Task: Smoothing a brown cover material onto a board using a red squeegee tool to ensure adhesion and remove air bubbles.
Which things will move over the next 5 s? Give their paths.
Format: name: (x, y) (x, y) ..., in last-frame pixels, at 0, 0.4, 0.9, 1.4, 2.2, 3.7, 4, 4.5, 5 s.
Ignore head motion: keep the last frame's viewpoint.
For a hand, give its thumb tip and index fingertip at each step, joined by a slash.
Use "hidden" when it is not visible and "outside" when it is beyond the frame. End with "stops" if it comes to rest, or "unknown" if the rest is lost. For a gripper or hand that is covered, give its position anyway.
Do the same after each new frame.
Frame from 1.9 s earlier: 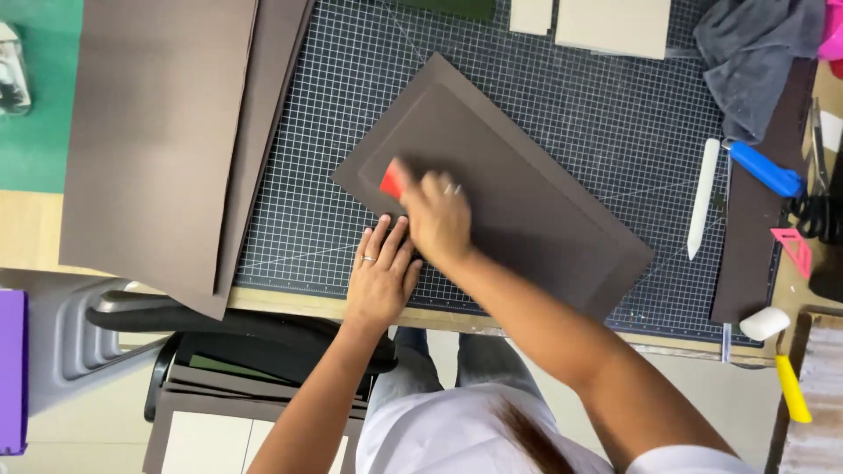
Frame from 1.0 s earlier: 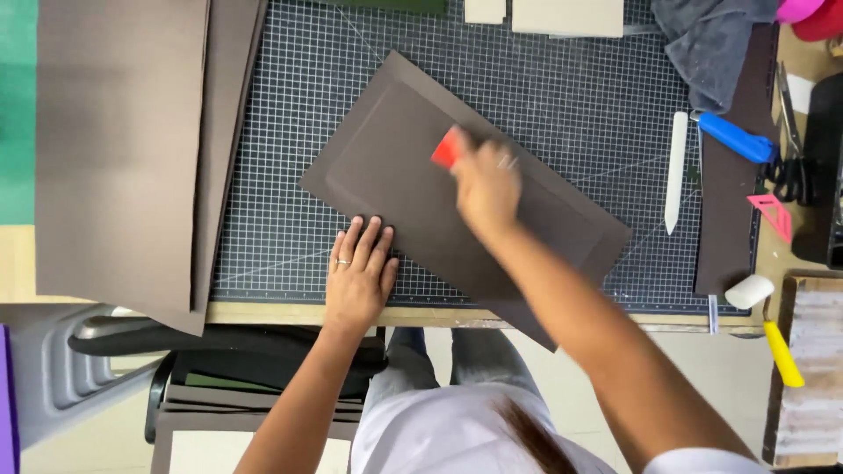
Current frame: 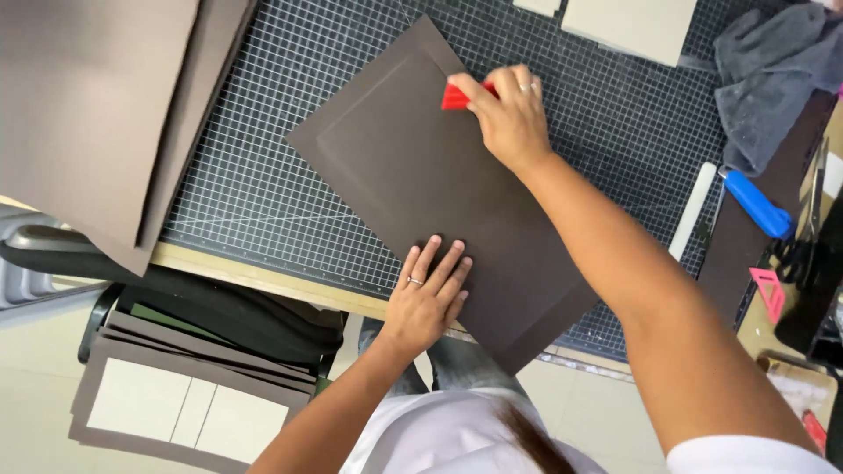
red squeegee: (462, 95) (466, 99) (478, 129) (470, 163) (392, 112) (419, 193) (488, 309) (667, 289) (563, 317)
left hand: (465, 289)/(470, 260) (468, 285)/(474, 258) (468, 285)/(472, 260) (468, 286)/(473, 262) (466, 292)/(468, 266) (415, 300)/(415, 277) (420, 298)/(417, 274) (547, 293)/(552, 233) (508, 164)/(525, 136)
right hand: (474, 96)/(457, 81) (472, 104)/(459, 85) (486, 129)/(464, 116) (483, 157)/(454, 154) (400, 116)/(375, 97) (430, 192)/(410, 183) (504, 309)/(478, 300) (658, 293)/(692, 268) (562, 318)/(578, 296)

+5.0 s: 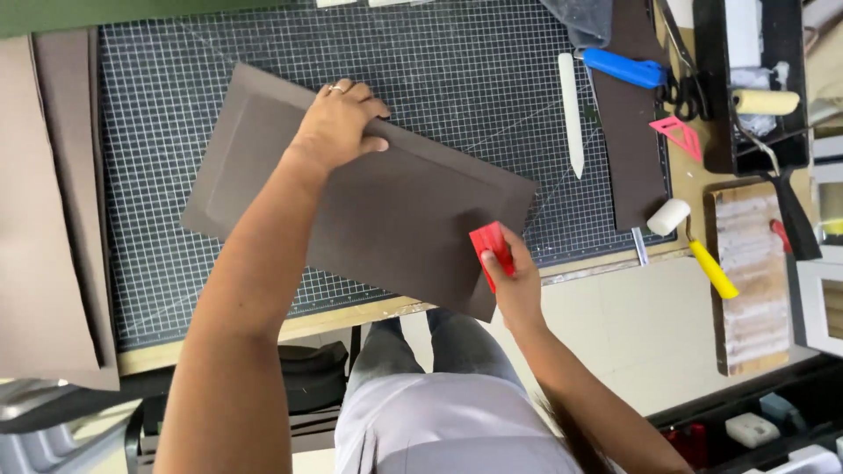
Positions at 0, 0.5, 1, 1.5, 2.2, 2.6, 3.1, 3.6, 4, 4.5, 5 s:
red squeegee: (491, 249) (497, 44) (395, 81) (505, 231) (519, 154) (418, 137) (401, 139) (276, 121) (312, 130) (373, 136) (514, 192)
board with brown cover material: (362, 195) (418, 161) (326, 220) (375, 200) (369, 196) (369, 197) stops
left hand: (383, 145)/(386, 114) (339, 155)/(332, 154) (312, 293)/(311, 306) (441, 235)/(412, 196) (398, 199)/(342, 166) (395, 199)/(340, 166) (311, 181)/(252, 159) (299, 181)/(238, 162) (301, 183)/(242, 160) (300, 177)/(239, 160) (296, 188)/(248, 168)
right hand: (488, 250)/(497, 225) (496, 56)/(487, 12) (400, 90)/(389, 46) (514, 241)/(502, 218) (525, 159)/(517, 138) (428, 144)/(414, 119) (412, 145)/(400, 121) (289, 122)/(268, 100) (321, 138)/(305, 110) (385, 142)/(372, 117) (528, 192)/(510, 177)

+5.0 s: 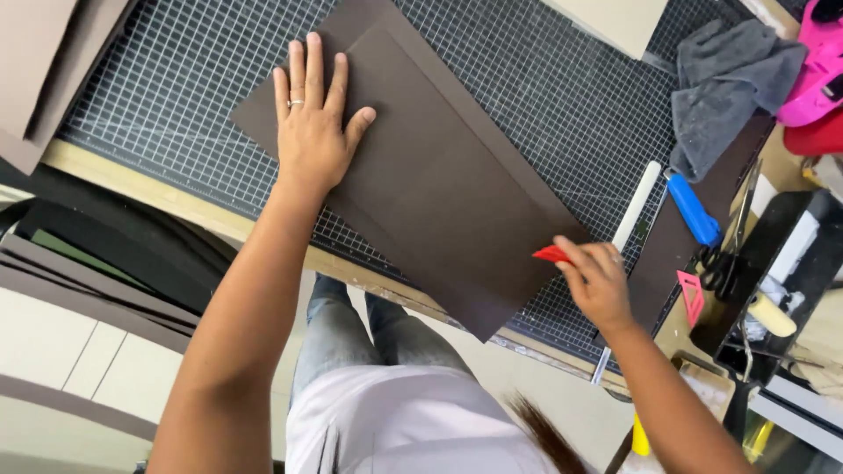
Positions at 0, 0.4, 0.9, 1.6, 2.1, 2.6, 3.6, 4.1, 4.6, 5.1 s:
red squeegee: (552, 254) (356, 98) (423, 175) (425, 163) (465, 255) (377, 201) (488, 309) (523, 317) (580, 206) (575, 224)
board with brown cover material: (415, 161) (415, 161) (415, 161) (415, 161) (415, 161) (415, 161) (415, 161) (416, 165) (447, 141) (453, 143)
left hand: (373, 108)/(340, 54) (458, 325)/(465, 281) (424, 293)/(420, 251) (424, 292)/(421, 250) (394, 279)/(385, 238) (384, 280)/(379, 241) (373, 273)/(380, 248) (444, 300)/(459, 259) (500, 270)/(509, 220) (503, 269)/(511, 218)
right hand: (563, 262)/(559, 239) (365, 96)/(343, 85) (437, 172)/(414, 165) (434, 163)/(410, 150) (474, 253)/(453, 251) (390, 198)/(364, 189) (498, 308)/(475, 312) (537, 319)/(516, 308) (583, 217)/(595, 193) (574, 235)/(581, 210)

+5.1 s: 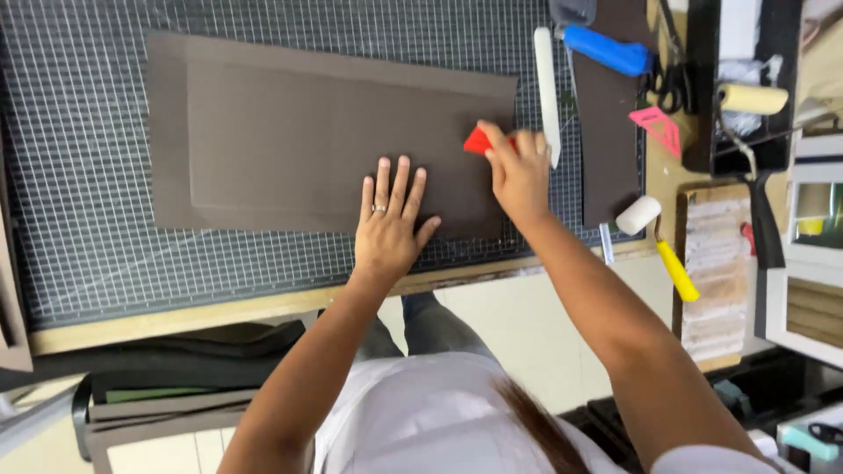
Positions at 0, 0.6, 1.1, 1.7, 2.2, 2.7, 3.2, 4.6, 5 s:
red squeegee: (482, 141) (482, 211) (417, 75) (371, 160) (337, 203) (309, 194) (270, 179) (217, 137) (164, 176)
board with brown cover material: (333, 138) (316, 153) (299, 145) stops
left hand: (441, 221)/(422, 172) (437, 222)/(419, 173) (424, 273)/(413, 228) (393, 277)/(382, 232) (369, 282)/(354, 235) (347, 282)/(331, 237) (306, 283)/(287, 243) (195, 261)/(170, 232) (192, 264)/(172, 238)
right hand: (489, 151)/(479, 125) (491, 217)/(479, 197) (433, 86)/(416, 57) (382, 170)/(365, 146) (348, 208)/(329, 189) (323, 200)/(300, 182) (283, 186)/(261, 166) (238, 147)/(207, 120) (182, 182)/(151, 160)

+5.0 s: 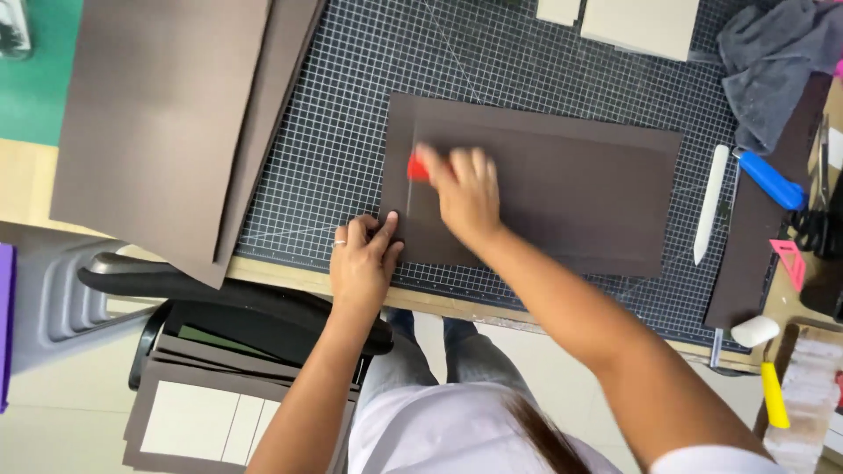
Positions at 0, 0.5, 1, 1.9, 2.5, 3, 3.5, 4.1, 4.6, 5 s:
red squeegee: (420, 166) (429, 116) (518, 205) (534, 205) (536, 202) (582, 230) (571, 200) (572, 203) (625, 242) (561, 219)
board with brown cover material: (529, 190) (529, 190) (529, 190) (550, 194) (540, 194) (553, 194) (555, 193) (551, 191) (517, 189) (517, 189)
left hand: (398, 244)/(393, 216) (389, 242)/(386, 214) (400, 218)/(376, 175) (491, 212)/(471, 188) (476, 208)/(455, 184) (504, 218)/(483, 193) (529, 221)/(510, 198) (519, 214)/(498, 196) (421, 190)/(406, 145) (548, 318)/(554, 281)
right hand: (429, 175)/(419, 151) (434, 127)/(429, 96) (518, 218)/(536, 187) (526, 215)/(536, 224) (529, 211)/(537, 222) (579, 233)/(583, 241) (566, 210)/(573, 218) (566, 214)/(573, 223) (625, 254)/(638, 236) (566, 230)/(568, 208)

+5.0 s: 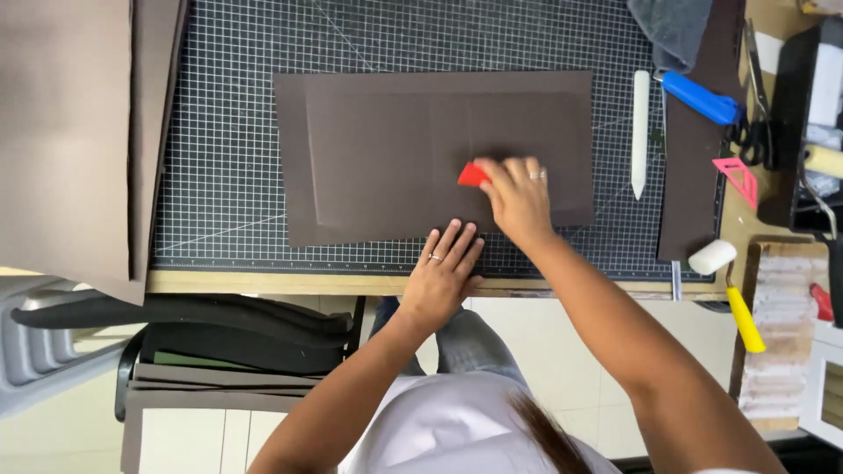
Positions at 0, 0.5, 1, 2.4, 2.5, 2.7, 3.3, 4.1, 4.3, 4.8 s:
red squeegee: (474, 175) (466, 197) (439, 196) (435, 93) (437, 109) (433, 211) (416, 171) (574, 174) (579, 156) (499, 177)
left hand: (481, 278)/(481, 240) (464, 273)/(457, 234) (449, 274)/(442, 235) (437, 272)/(437, 240) (436, 271)/(437, 239) (437, 273)/(438, 239) (434, 273)/(437, 240) (321, 152)/(276, 120) (355, 219)/(329, 180) (358, 223)/(331, 184)
right hand: (481, 185)/(479, 163) (472, 205)/(468, 185) (447, 202)/(439, 181) (450, 105)/(445, 81) (449, 120)/(446, 96) (441, 211)/(433, 193) (426, 179)/(421, 156) (572, 184)/(593, 157) (575, 171)/(602, 140) (503, 197)/(510, 180)

